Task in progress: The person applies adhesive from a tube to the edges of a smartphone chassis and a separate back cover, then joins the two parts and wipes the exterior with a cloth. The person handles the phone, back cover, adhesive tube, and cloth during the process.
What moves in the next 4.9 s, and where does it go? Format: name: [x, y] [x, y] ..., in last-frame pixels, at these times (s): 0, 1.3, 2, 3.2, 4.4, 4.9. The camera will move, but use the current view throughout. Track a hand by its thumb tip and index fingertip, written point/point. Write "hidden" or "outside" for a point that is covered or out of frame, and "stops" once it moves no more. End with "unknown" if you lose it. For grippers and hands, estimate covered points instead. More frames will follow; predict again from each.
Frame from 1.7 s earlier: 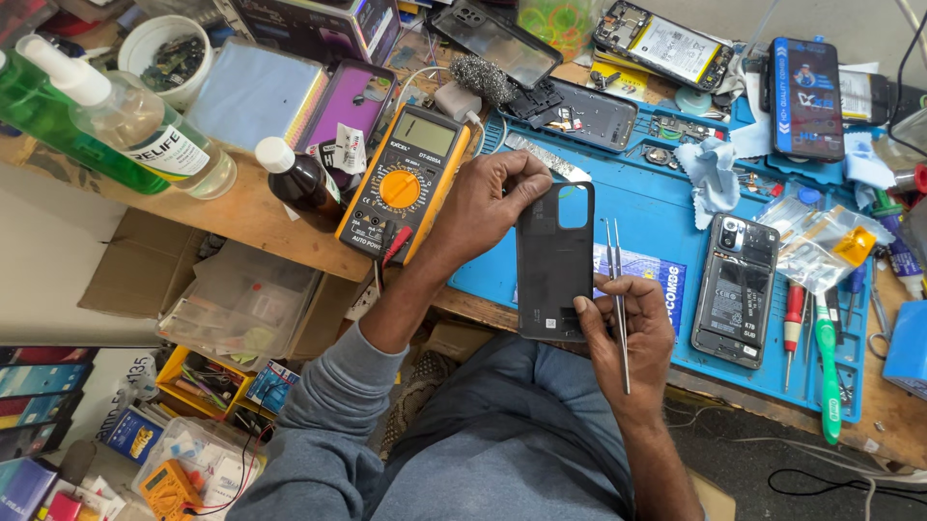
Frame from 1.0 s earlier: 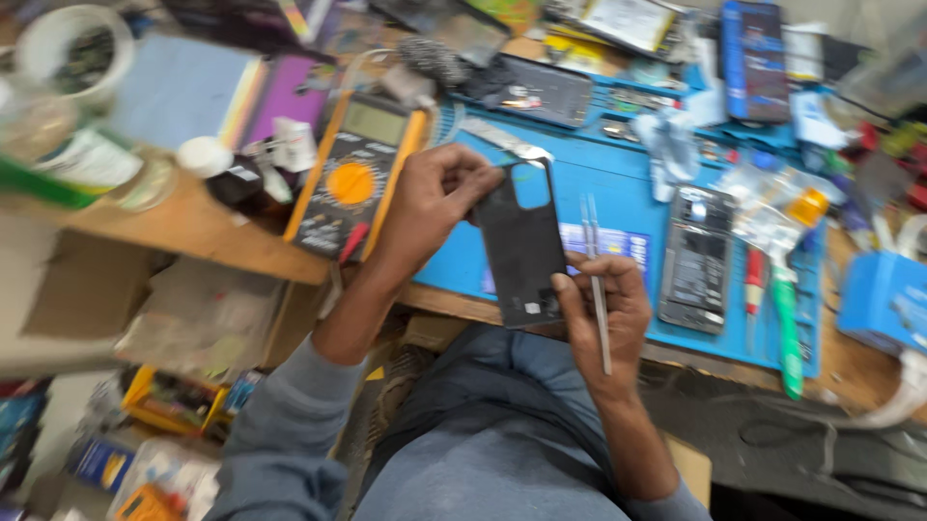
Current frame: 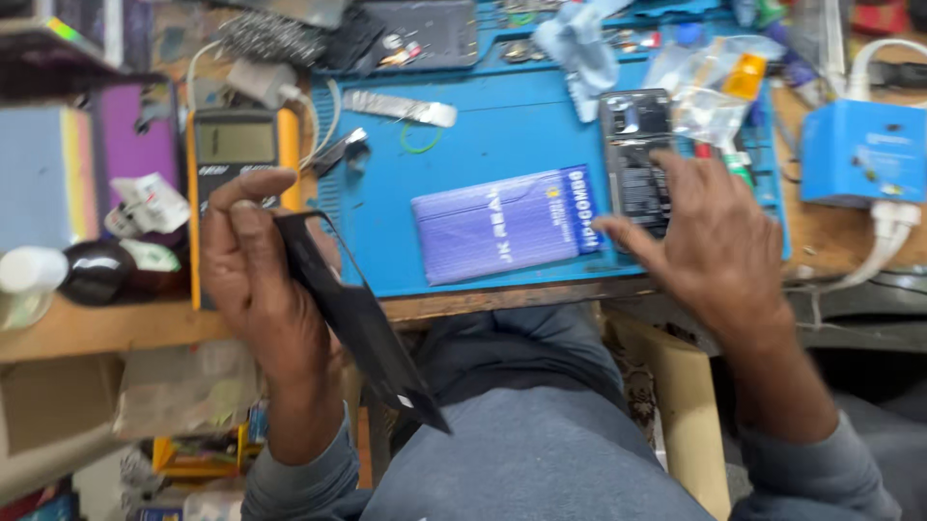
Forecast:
dark phone back cover: [362, 321] [394, 321] [431, 325] [507, 202] [529, 108] [532, 98]
open smartphone chassis: [640, 168] [517, 219] [555, 172] [507, 210] stops
black and white adhesive tube: [145, 207] [145, 207] [145, 207] [145, 207] [93, 151] [537, 157]
clear plastic bag with orange patch: [713, 90] [451, 160] [483, 112] [575, 46] stops
left hand: [256, 201]/[299, 189] [304, 220]/[337, 207] [443, 249]/[461, 245] [424, 143]/[448, 149] [85, 142]/[76, 109] [306, 133]/[290, 84]
right hand: [622, 218]/[681, 151] [509, 170]/[505, 123] [531, 109]/[533, 106] [525, 241]/[536, 198] [573, 149]/[578, 106] [553, 149]/[547, 94]

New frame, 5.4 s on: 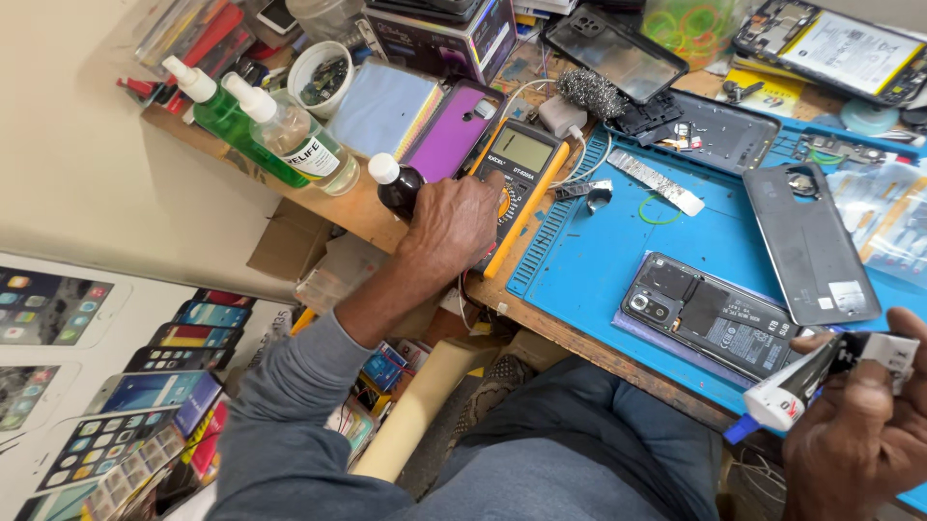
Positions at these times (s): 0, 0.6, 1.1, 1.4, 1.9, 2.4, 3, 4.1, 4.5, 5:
black and white adhesive tube: [811, 376] [784, 391] [762, 362] [715, 429] [721, 454] [792, 444] [800, 320] [873, 336] [874, 325] [729, 273]
small blue tube cap: [740, 430] [700, 437] [676, 402] [647, 416] [651, 413] [634, 354] hidden hidden hidden hidden
left hand: [488, 196]/[481, 199] [496, 193]/[478, 197] [721, 370]/[757, 333] [691, 449]/[744, 402] [640, 415]/[637, 400] [638, 334]/[636, 337] [638, 344]/[664, 214] [626, 339]/[656, 225] [627, 341]/[651, 225] [628, 349]/[651, 215]
right hand: [859, 378]/[877, 341] [835, 385]/[860, 357] [802, 350]/[841, 332] [741, 446]/[799, 429] [725, 483]/[745, 454] [802, 465]/[825, 437] [800, 343]/[826, 317] outside/[909, 324] [894, 334]/[897, 316] [725, 282]/[737, 261]

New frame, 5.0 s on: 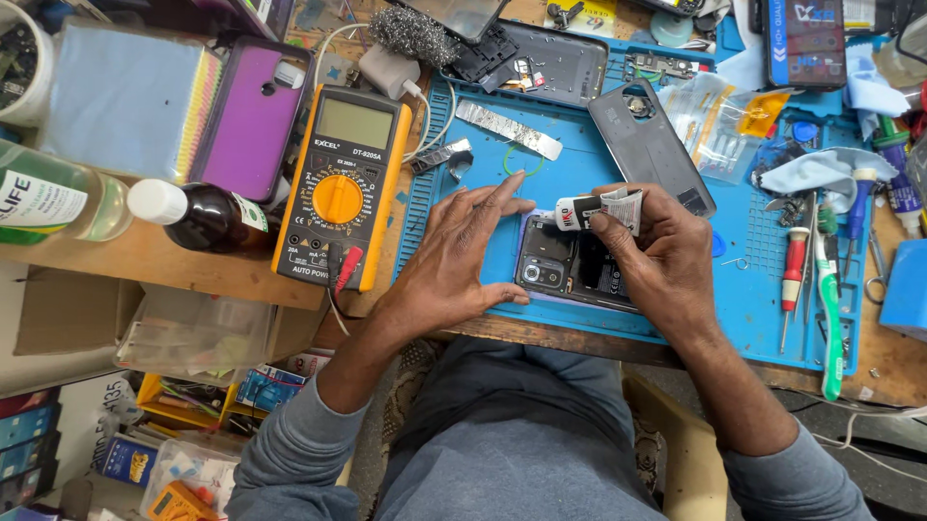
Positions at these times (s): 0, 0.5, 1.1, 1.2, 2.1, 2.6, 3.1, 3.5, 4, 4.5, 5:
black and white adhesive tube: [597, 211] [594, 212] [594, 212] [594, 212] [600, 214] [612, 216] [628, 220] [640, 226] [657, 230] [675, 235] [700, 241]
right hand: [594, 219]/[598, 196] [591, 221]/[595, 199] [590, 218]/[596, 199] [591, 219]/[596, 200] [597, 218]/[601, 201] [607, 221]/[614, 208] [625, 223]/[633, 214] [635, 227]/[643, 219] [653, 233]/[662, 221] [671, 238]/[684, 231] [697, 244]/[712, 236]

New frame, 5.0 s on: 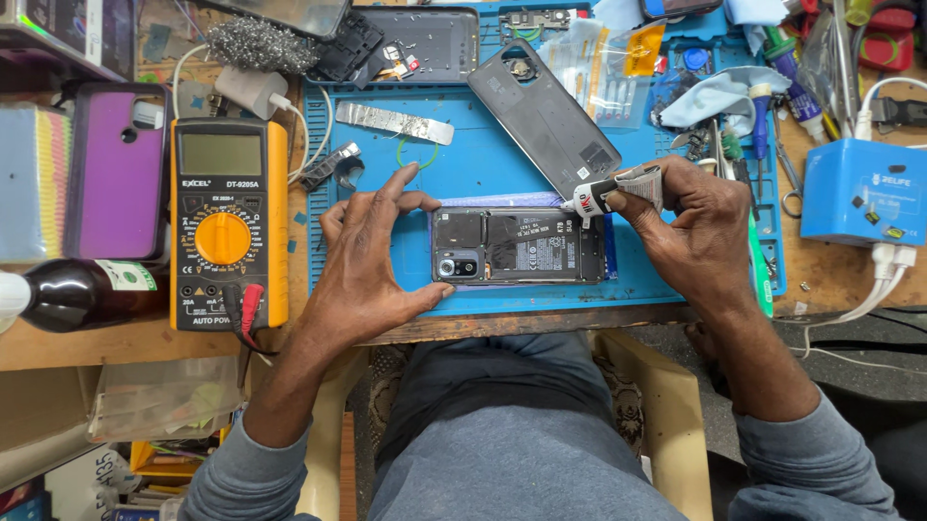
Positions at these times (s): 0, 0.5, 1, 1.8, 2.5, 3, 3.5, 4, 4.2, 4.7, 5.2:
black and white adhesive tube: [614, 192] [634, 195] [656, 198] [640, 254] [644, 282] [646, 302] [646, 324] [643, 284] [537, 229] [501, 211] [496, 214]
left hand: [445, 298]/[413, 166] [445, 301]/[412, 167] [443, 300]/[415, 169] [449, 298]/[419, 172] [451, 294]/[424, 177] [451, 295]/[425, 181] [451, 292]/[425, 184] [460, 294]/[424, 175] stops
right hand: [611, 196]/[625, 185] [630, 199]/[647, 191] [649, 203]/[666, 193] [649, 260]/[649, 245] [650, 283]/[656, 275] [649, 304]/[655, 296] [645, 321]/[652, 315] [639, 288]/[654, 274] [536, 234]/[551, 213] [494, 214]/[508, 198] [490, 217]/[501, 202]

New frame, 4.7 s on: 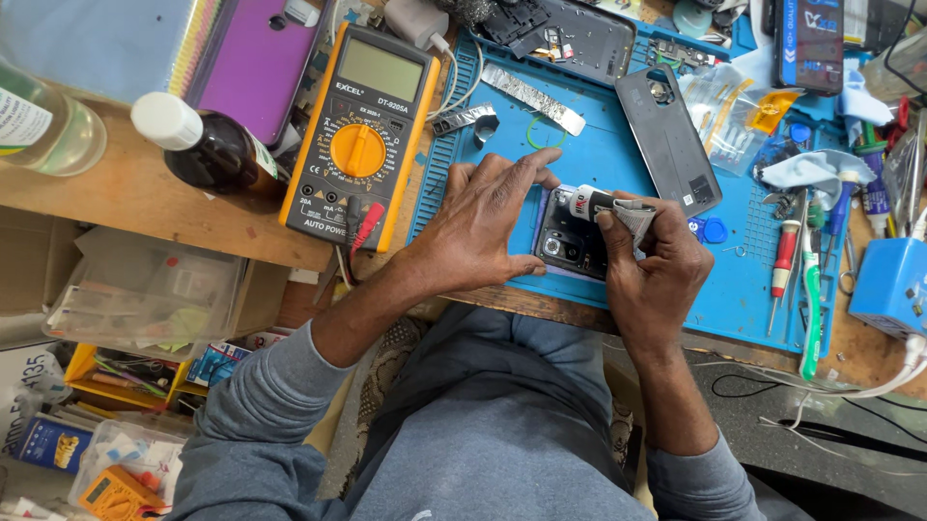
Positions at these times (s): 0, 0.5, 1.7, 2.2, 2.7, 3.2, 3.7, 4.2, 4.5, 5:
black and white adhesive tube: [608, 210] [604, 211] [588, 232] [585, 240] [578, 253] [576, 274] [595, 276] [602, 274] [602, 277] [613, 284]
left hand: [539, 278]/[557, 148] [541, 277]/[558, 150] [553, 273]/[559, 153] [551, 264]/[559, 154] [546, 259]/[557, 155] [551, 260]/[557, 159] [540, 268]/[558, 164] [534, 268]/[556, 168] [535, 269]/[553, 175] [530, 269]/[551, 178]
right hand: [601, 211]/[619, 200] [598, 212]/[613, 202] [586, 238]/[598, 222] [582, 245]/[594, 229] [578, 257]/[589, 242] [574, 278]/[586, 265] [589, 282]/[603, 263] [597, 277]/[610, 262] [596, 279]/[609, 263] [606, 289]/[619, 271]

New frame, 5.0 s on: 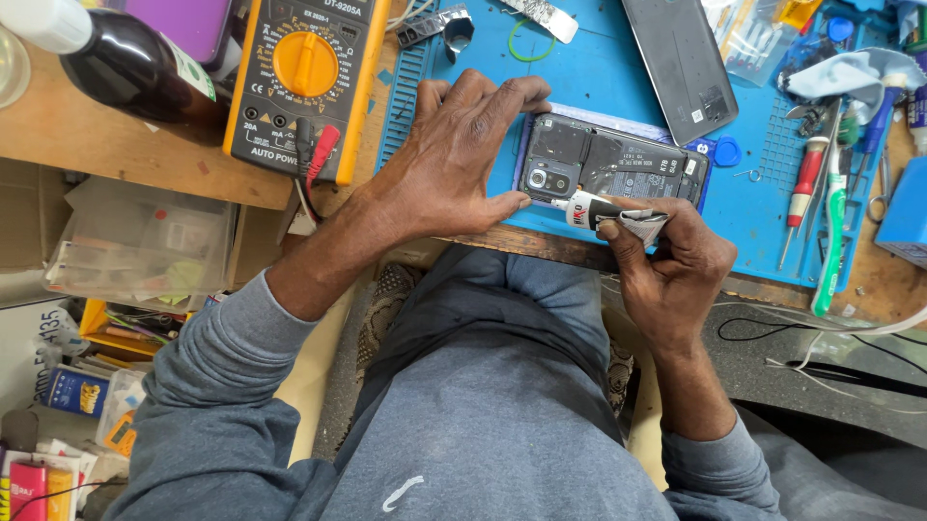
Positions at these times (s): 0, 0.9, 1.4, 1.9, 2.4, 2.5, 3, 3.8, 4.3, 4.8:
black and white adhesive tube: [613, 216] [633, 224] [651, 229] [671, 238] [680, 242] [682, 243] [695, 249] [712, 257] [727, 263] [738, 263]
right hand: [605, 222]/[621, 202] [624, 227]/[643, 209] [643, 233]/[661, 221] [662, 241]/[680, 228] [669, 245]/[688, 235] [672, 246]/[690, 236] [685, 251]/[706, 243] [704, 260]/[724, 250] [717, 267]/[737, 257] [727, 266]/[748, 256]

